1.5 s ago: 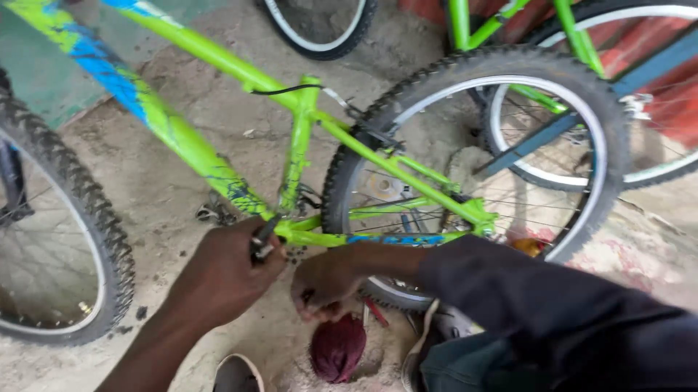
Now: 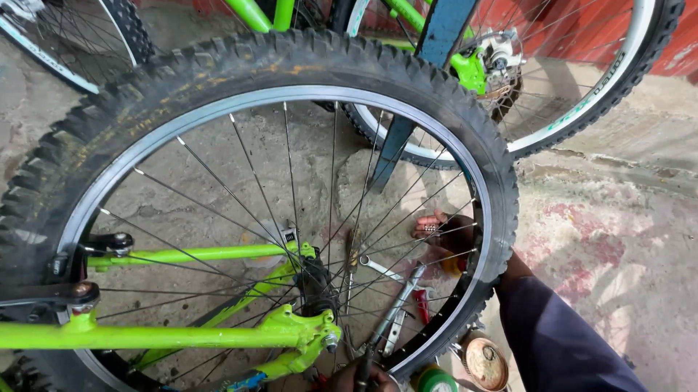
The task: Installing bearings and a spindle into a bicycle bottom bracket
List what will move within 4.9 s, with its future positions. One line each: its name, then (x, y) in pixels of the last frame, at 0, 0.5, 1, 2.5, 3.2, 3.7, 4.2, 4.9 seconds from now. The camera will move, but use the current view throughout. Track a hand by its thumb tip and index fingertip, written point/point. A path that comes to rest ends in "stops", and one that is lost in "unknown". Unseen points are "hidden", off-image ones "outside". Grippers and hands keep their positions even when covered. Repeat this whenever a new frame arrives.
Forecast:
dark metal spindle: hidden hidden (369, 375) hidden outside outside outside outside
caged ball bearing ring: (428, 229) (422, 224) hidden hidden outside hidden hidden hidden
right hand: (506, 239)/(492, 229) (513, 227)/(506, 219) (543, 227)/(538, 224) unknown

